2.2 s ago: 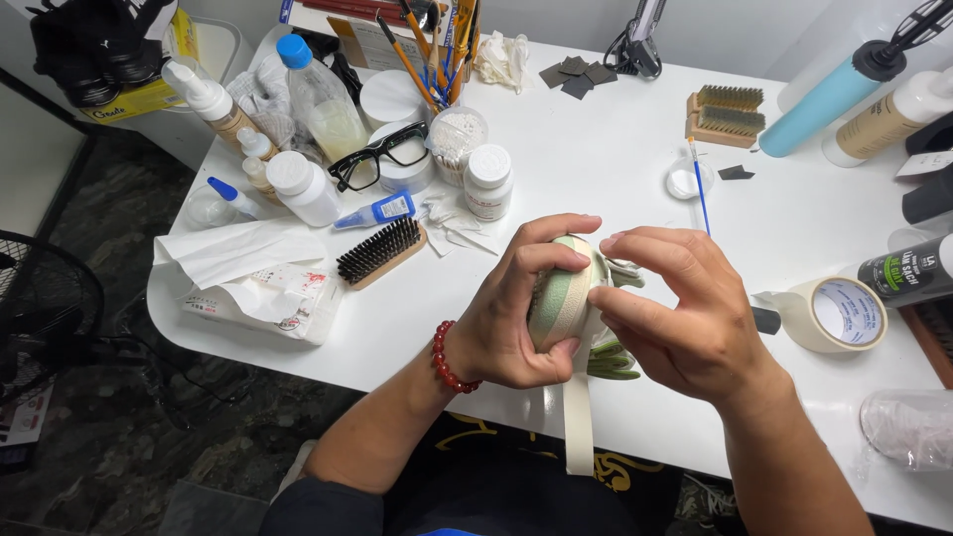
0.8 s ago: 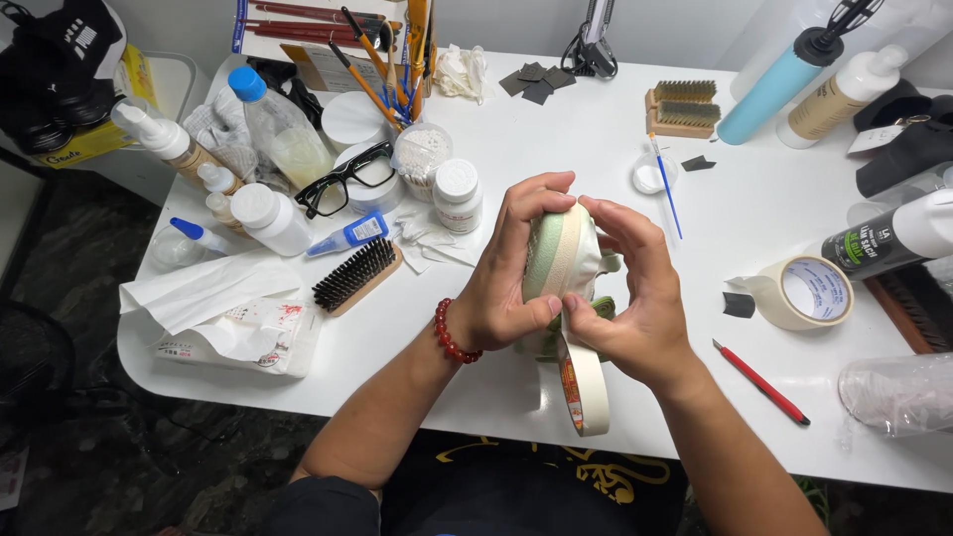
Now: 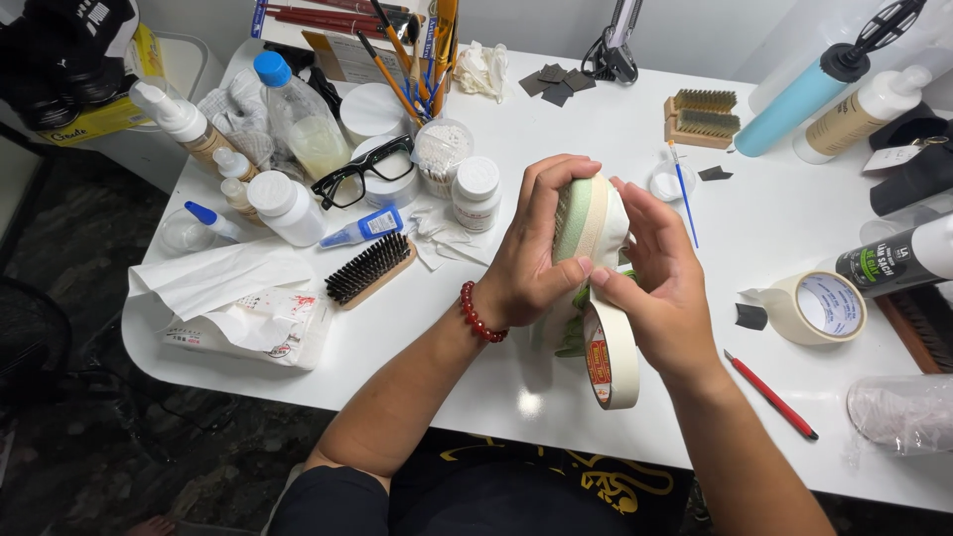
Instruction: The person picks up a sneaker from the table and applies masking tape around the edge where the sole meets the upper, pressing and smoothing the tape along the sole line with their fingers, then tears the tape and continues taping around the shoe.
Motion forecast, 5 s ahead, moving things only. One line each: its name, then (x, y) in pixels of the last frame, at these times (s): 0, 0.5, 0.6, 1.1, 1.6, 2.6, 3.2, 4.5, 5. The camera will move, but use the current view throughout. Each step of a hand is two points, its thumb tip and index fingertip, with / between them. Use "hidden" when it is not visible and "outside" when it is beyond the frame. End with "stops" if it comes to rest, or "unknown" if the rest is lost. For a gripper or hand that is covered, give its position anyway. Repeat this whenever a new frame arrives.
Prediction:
white and green sneaker: (588, 250) (582, 248) (582, 250) (575, 246) (567, 242) (569, 235) stops
narrow masking tape roll with orange core: (610, 353) (618, 331) (618, 333) (605, 341) (605, 327) (618, 320) (568, 315) (531, 317) (542, 323)
left hand: (584, 268)/(583, 173) (590, 259)/(567, 159) (587, 259)/(566, 159) (574, 254)/(553, 156) (566, 233)/(541, 146) (569, 283)/(584, 220) (592, 315)/(572, 215) (576, 294)/(581, 220) (587, 302)/(593, 227)
right hand: (594, 281)/(623, 192) (622, 360)/(628, 318) (625, 357)/(626, 318) (597, 352)/(612, 316) (590, 361)/(620, 299) (609, 353)/(636, 305) (577, 397)/(597, 338) (589, 276)/(599, 268) (589, 286)/(604, 264)

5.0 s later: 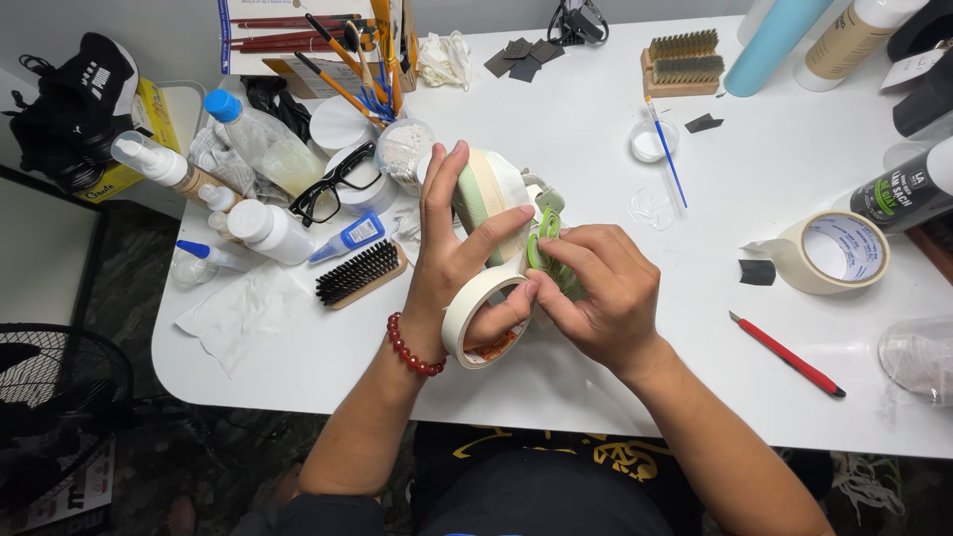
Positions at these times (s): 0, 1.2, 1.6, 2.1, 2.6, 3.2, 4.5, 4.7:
white and green sneaker: (509, 223) (527, 239) (524, 240) (522, 246) (526, 249) (532, 246) (551, 236) (539, 235)
narrow masking tape roll with orange core: (488, 317) (565, 337) (564, 346) (564, 347) (553, 345) (547, 344) (587, 334) (578, 338)
red craft knife: (788, 354) (788, 354) (788, 354) (788, 354) (788, 354) (788, 354) (756, 341) (646, 272)
left hand: (533, 290)/(527, 213) (512, 267)/(521, 205) (506, 265)/(505, 191) (506, 260)/(498, 186) (512, 253)/(501, 178) (512, 266)/(508, 176) (558, 276)/(544, 190) (554, 280)/(546, 195)
right hand: (539, 272)/(549, 247) (594, 377)/(588, 335) (578, 411)/(589, 351) (574, 409)/(589, 354) (557, 399)/(557, 382) (546, 402)/(552, 383) (744, 324)/(746, 312) (652, 274)/(648, 254)

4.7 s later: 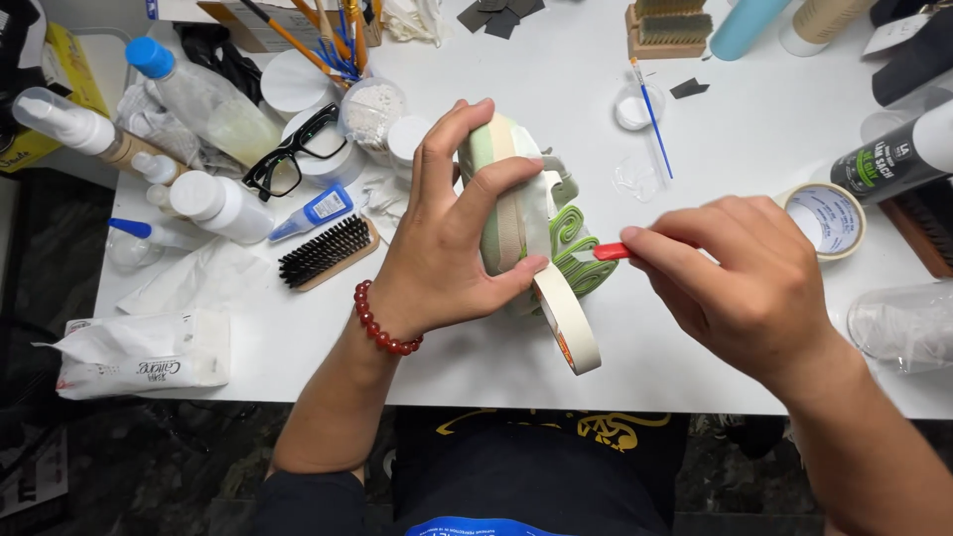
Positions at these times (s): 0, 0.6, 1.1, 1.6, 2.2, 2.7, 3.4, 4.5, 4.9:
white and green sneaker: (524, 208) (513, 212) (515, 212) (517, 212) (516, 215) (508, 217) (494, 204) (508, 225) (513, 229)
narrow masking tape roll with orange core: (566, 319) (552, 323) (552, 325) (552, 327) (550, 330) (560, 324) (546, 322) (664, 329) (661, 335)
red craft knife: (640, 249) (578, 224) (580, 230) (588, 225) (613, 205) (570, 230) (589, 266) (722, 274) (721, 280)
left hand: (540, 257)/(533, 164) (537, 263)/(528, 174) (536, 265)/(527, 175) (538, 266)/(524, 175) (535, 269)/(518, 174) (527, 262)/(522, 173) (479, 195)/(485, 150) (488, 237)/(482, 145) (490, 244)/(469, 159)
right hand: (644, 250)/(642, 229) (596, 233)/(570, 212) (595, 238)/(567, 218) (599, 237)/(570, 213) (614, 218)/(594, 196) (534, 252)/(544, 253) (558, 283)/(554, 286) (702, 275)/(694, 284) (702, 287)/(693, 296)

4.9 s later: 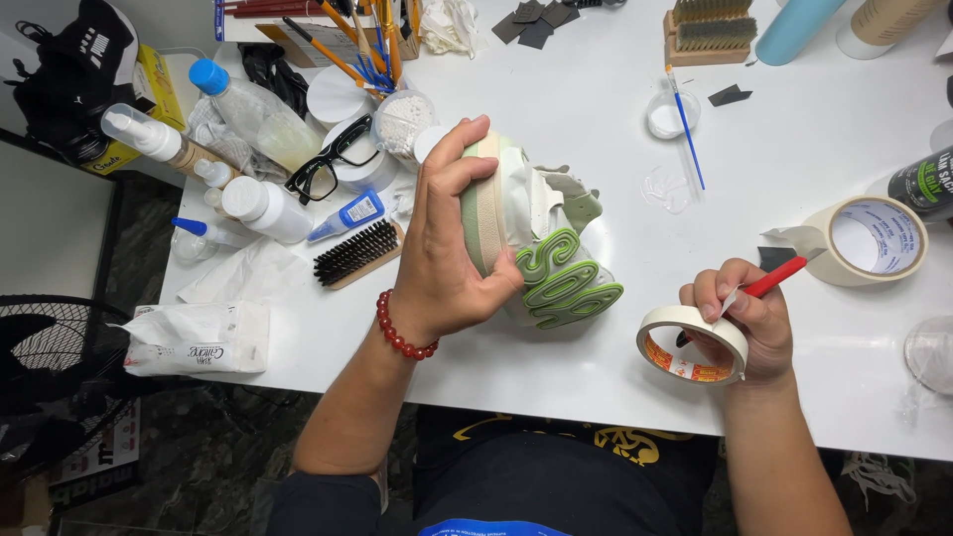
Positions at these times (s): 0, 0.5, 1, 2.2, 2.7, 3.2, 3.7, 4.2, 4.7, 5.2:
white and green sneaker: (533, 231) (538, 237) (538, 252) (543, 278) (540, 267) (536, 261) (522, 261) (521, 253) (497, 280) (487, 303)
left hand: (512, 245)/(490, 161) (501, 264)/(507, 176) (497, 269)/(505, 180) (493, 292)/(517, 205) (486, 296)/(513, 183) (484, 290)/(502, 172) (504, 264)/(487, 191) (497, 254)/(493, 181) (460, 243)/(443, 220) (450, 250)/(454, 200)
right hand: (737, 297)/(727, 306) (734, 302)/(723, 309) (731, 304)/(720, 309) (726, 308)/(716, 312) (726, 307)/(715, 312) (726, 309)/(716, 313) (726, 308)/(716, 311) (726, 307)/(716, 311) (724, 305)/(714, 312) (726, 316)/(712, 316)

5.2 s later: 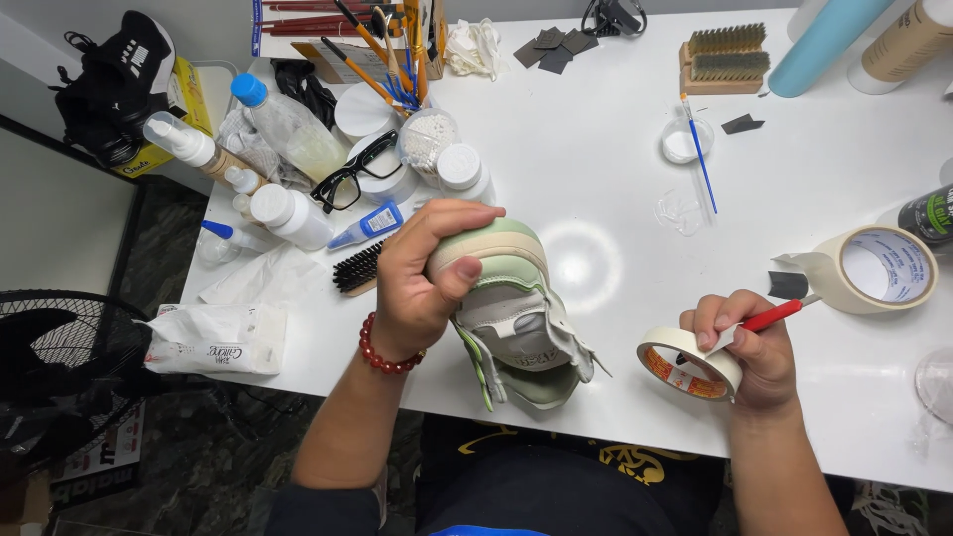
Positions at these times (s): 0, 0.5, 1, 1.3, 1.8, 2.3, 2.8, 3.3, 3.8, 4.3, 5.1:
white and green sneaker: (509, 310) (499, 292) (514, 312) (516, 318) (520, 301) (510, 289) (507, 296) (537, 347) (539, 339) (544, 348) (554, 360)
narrow masking tape roll with orange core: (688, 363) (664, 361) (608, 399) (581, 424) (535, 369) (535, 356) (541, 367) (611, 460) (605, 455) (607, 464) (628, 490)
red craft knife: (755, 323) (747, 414) (668, 324) (658, 343) (684, 288) (706, 308) (725, 312) stops
left hand: (477, 258)/(482, 211) (472, 215)/(500, 201) (498, 285)/(504, 271) (550, 349)/(531, 320) (513, 312)/(499, 310) (497, 296)/(484, 296) (494, 312)/(483, 316) (510, 357)/(496, 367) (520, 375)/(502, 381) (515, 382)/(508, 398) (524, 400)/(500, 421)
right hand: (740, 337)/(726, 336) (674, 350)/(683, 341) (584, 313)/(582, 307) (563, 333)/(564, 323) (649, 293)/(679, 273) (697, 331)/(711, 304) (532, 414)/(539, 397) (597, 480)/(623, 474) (590, 456)/(664, 486) (632, 452)/(673, 503) (679, 474)/(644, 422)

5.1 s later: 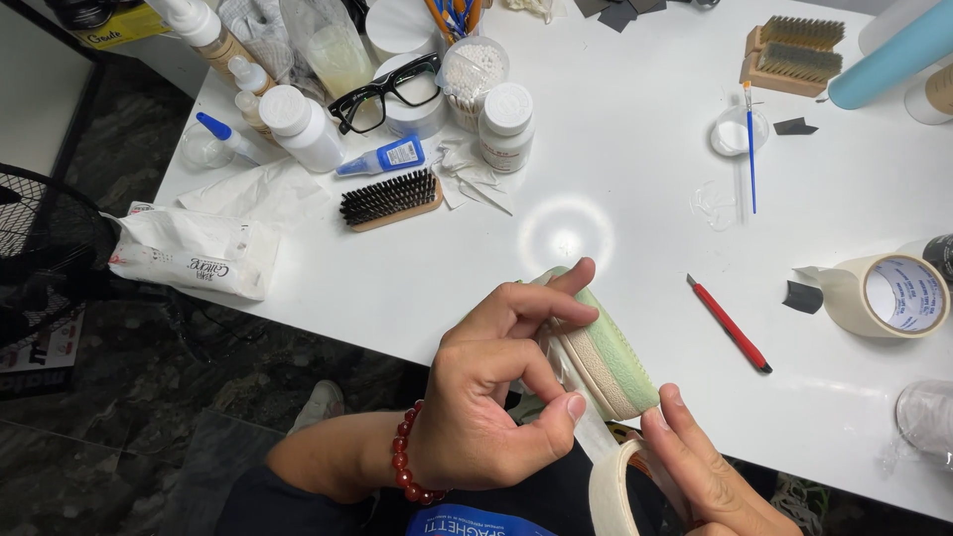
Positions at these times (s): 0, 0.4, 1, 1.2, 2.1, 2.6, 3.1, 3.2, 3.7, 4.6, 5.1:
white and green sneaker: (588, 357) (588, 363) (590, 361) (592, 359) (587, 341) (579, 334) (568, 323) (566, 320) (571, 326) stops
narrow masking tape roll with orange core: (633, 494) (632, 498) (631, 498) (629, 495) (634, 480) (622, 472) (619, 464) (616, 463) (622, 465) (608, 464) (616, 467)
left hand: (578, 404)/(550, 423) (580, 401)/(551, 421) (585, 398)/(554, 417) (586, 393)/(553, 412) (570, 366)/(570, 325) (555, 340)/(579, 286) (551, 344)/(588, 281) (551, 347)/(586, 276) (539, 350)/(591, 315) (547, 345)/(576, 308) (544, 356)/(581, 310)
right hand: (689, 485)/(657, 428) (659, 525)/(649, 431) (655, 527)/(653, 427) (654, 524)/(657, 425) (663, 476)/(668, 522) (641, 462)/(650, 498) (631, 454)/(661, 497) (638, 463)/(664, 501) (636, 480)/(662, 510) (601, 449)/(640, 499) (613, 465)/(661, 514)

